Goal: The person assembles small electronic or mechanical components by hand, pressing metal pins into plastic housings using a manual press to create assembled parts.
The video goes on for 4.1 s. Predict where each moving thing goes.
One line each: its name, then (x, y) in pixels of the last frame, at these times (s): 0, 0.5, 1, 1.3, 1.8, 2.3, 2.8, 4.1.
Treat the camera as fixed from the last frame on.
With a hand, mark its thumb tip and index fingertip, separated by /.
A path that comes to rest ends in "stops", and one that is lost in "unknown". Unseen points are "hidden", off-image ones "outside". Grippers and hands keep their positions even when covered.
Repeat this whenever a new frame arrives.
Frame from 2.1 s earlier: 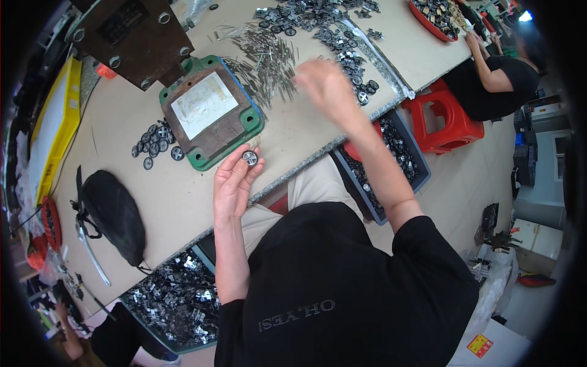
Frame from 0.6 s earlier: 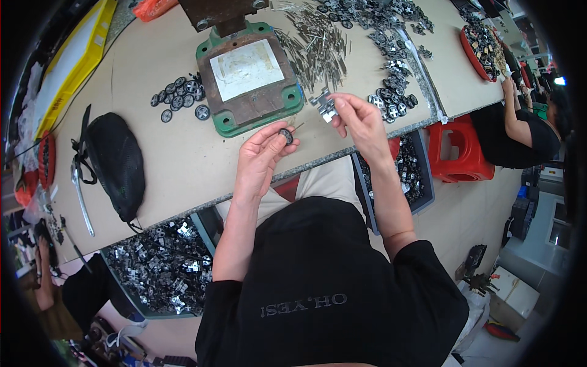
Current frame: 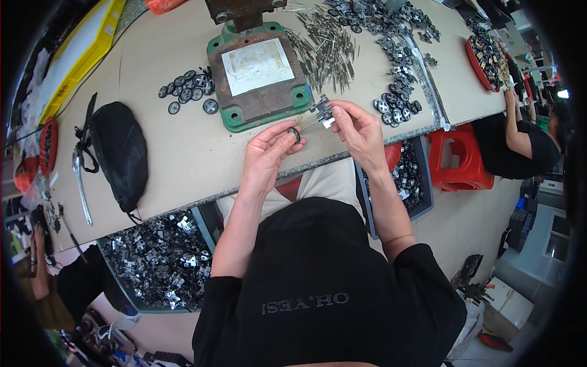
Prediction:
grey metallic housing: (323, 111) (321, 110) (308, 127) (307, 125) (300, 130) (300, 130) (302, 131) (306, 131)
small black and silver wheel: hidden hidden hidden hidden (374, 98) (370, 103) (344, 112) (321, 125)
left hand: (289, 135)/(293, 121) (290, 134)/(290, 120) (303, 141)/(298, 121) (298, 136)/(297, 117) (286, 136)/(293, 124) (286, 136)/(294, 126) (287, 136)/(296, 126) (294, 139)/(298, 127)
right hand: (336, 109)/(326, 104) (327, 119)/(322, 109) (317, 133)/(311, 123) (316, 131)/(314, 117) (378, 103)/(383, 92) (372, 109)/(373, 95) (350, 115)/(346, 103) (323, 127)/(318, 122)

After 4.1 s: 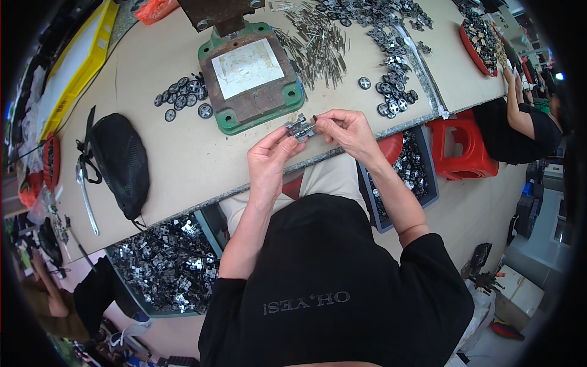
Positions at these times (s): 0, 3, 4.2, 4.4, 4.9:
small black and silver wheel: (292, 136) (122, 219) hidden hidden hidden
grey metallic housing: (301, 128) (124, 211) hidden hidden hidden
small black and silver wheel: (316, 121) (127, 204) hidden hidden hidden
small black and silver wheel: hidden hidden (261, 140) (272, 139) (271, 134)
left hand: (289, 137)/(293, 125) (127, 218)/(113, 207) (254, 137)/(257, 129) (272, 136)/(275, 126) (267, 134)/(273, 120)
right hand: (317, 123)/(312, 119) outside (346, 62)/(350, 60) (337, 61)/(345, 61) (341, 58)/(347, 60)

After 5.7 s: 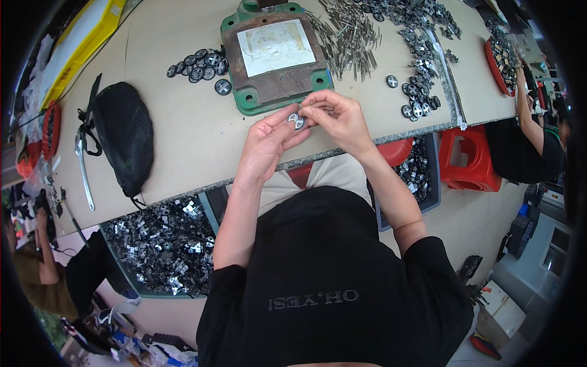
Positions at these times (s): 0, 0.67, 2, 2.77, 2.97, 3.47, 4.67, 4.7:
small black and silver wheel: (296, 121) (299, 121) (310, 122) (306, 126) (306, 129) (310, 132) (310, 126) (310, 126)
thin metal axle pin: (300, 114) hidden (324, 114) (323, 117) (321, 121) (323, 124) (324, 119) (324, 119)
grey metallic housing: hidden hidden (341, 99) (342, 103) (342, 108) (340, 110) (323, 119) (323, 119)
left hand: (292, 121)/(298, 105) (292, 124)/(299, 105) (305, 127)/(309, 108) (306, 131)/(306, 109) (303, 131)/(306, 112) (303, 132)/(306, 116) (304, 126)/(314, 115) (305, 126)/(315, 115)
right hand: (306, 109)/(304, 105) (363, 80)/(362, 68) (351, 110)/(347, 95) (345, 113)/(345, 104) (345, 116)/(345, 105) (344, 120)/(344, 110) (389, 85)/(390, 76) (388, 84)/(389, 76)

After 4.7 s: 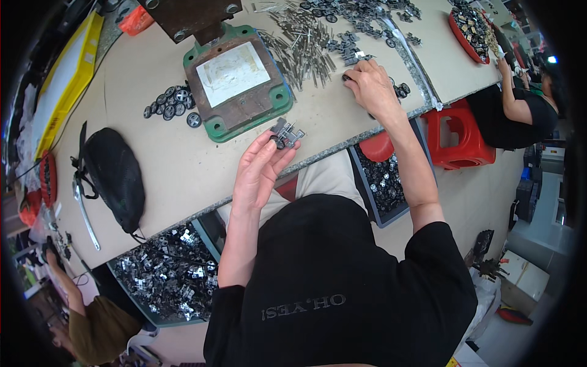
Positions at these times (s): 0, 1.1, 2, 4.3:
small black and silver wheel: (277, 142) (275, 145) (281, 156) (115, 251)
grey metallic housing: (288, 133) (284, 135) (283, 142) (115, 247)
small black and silver wheel: (348, 77) (293, 122) (288, 134) (116, 244)
left hand: (271, 143)/(280, 131) (274, 146)/(279, 129) (278, 145)/(277, 130) (122, 251)/(112, 247)
right hand: (349, 83)/(349, 75) (306, 128)/(302, 112) (295, 143)/(292, 129) unknown

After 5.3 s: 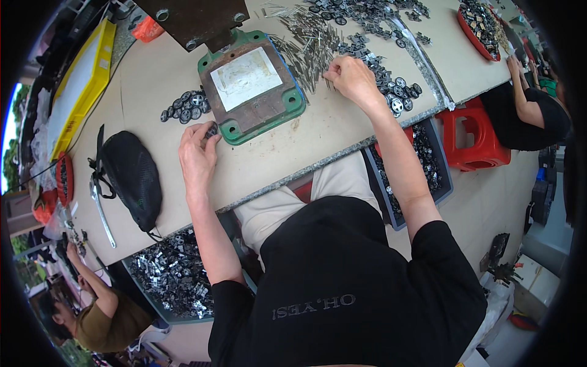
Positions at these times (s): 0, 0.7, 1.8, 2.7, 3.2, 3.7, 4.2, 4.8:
small black and silver wheel: (211, 131) (271, 138) (283, 142) (282, 146) (282, 145) (284, 144) (291, 144) (289, 145)
thin metal axle pin: hidden (292, 136) (288, 137) (293, 137) (291, 136) (292, 136) (304, 133) (301, 133)
small black and silver wheel: hidden hidden hidden hidden hidden hidden (354, 77) (331, 99)
bunch of black and silver wheels: (401, 95) (401, 95) (401, 95) (388, 98) (381, 79) (380, 75) (369, 82) (369, 82)
left hand: (214, 137)/(211, 124) (265, 143)/(269, 123) (278, 146)/(280, 128) (276, 147)/(280, 134) (274, 145)/(281, 132) (276, 146)/(282, 132) (285, 145)/(289, 129) (282, 146)/(287, 131)
right hand: (326, 73)/(335, 75) (312, 139)/(314, 135) (298, 138)/(297, 129) (371, 112)/(393, 89) (363, 89)/(385, 64) (384, 66)/(384, 62) (358, 80)/(359, 72) (350, 85)/(351, 75)

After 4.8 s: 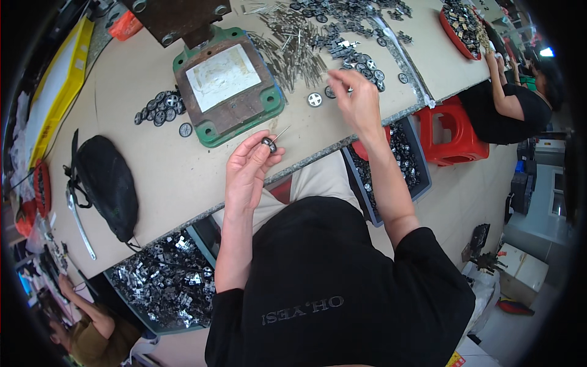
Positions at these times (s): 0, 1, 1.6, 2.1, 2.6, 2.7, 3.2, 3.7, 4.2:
small black and silver wheel: (269, 145) (270, 146) (273, 145) (272, 146) (274, 148) (274, 149) (279, 151) (278, 149) (285, 150)
thin metal axle pin: (282, 133) (284, 135) (287, 133) (285, 135) (290, 139) (290, 140) (295, 140) stops
grey metallic housing: hidden (314, 108) (304, 119) (305, 125) (302, 124) stops
left hand: (262, 147)/(266, 131) (265, 147)/(268, 132) (266, 146)/(271, 132) (268, 148)/(271, 134) (271, 152)/(271, 136) (272, 152)/(272, 137) (272, 152)/(276, 139) (279, 155)/(279, 140) (280, 150)/(283, 139)
right hand: (332, 83)/(333, 73) (323, 104)/(314, 98) (313, 114)/(304, 106) (313, 126)/(303, 117) (312, 132)/(292, 110) (311, 133)/(292, 110) stops

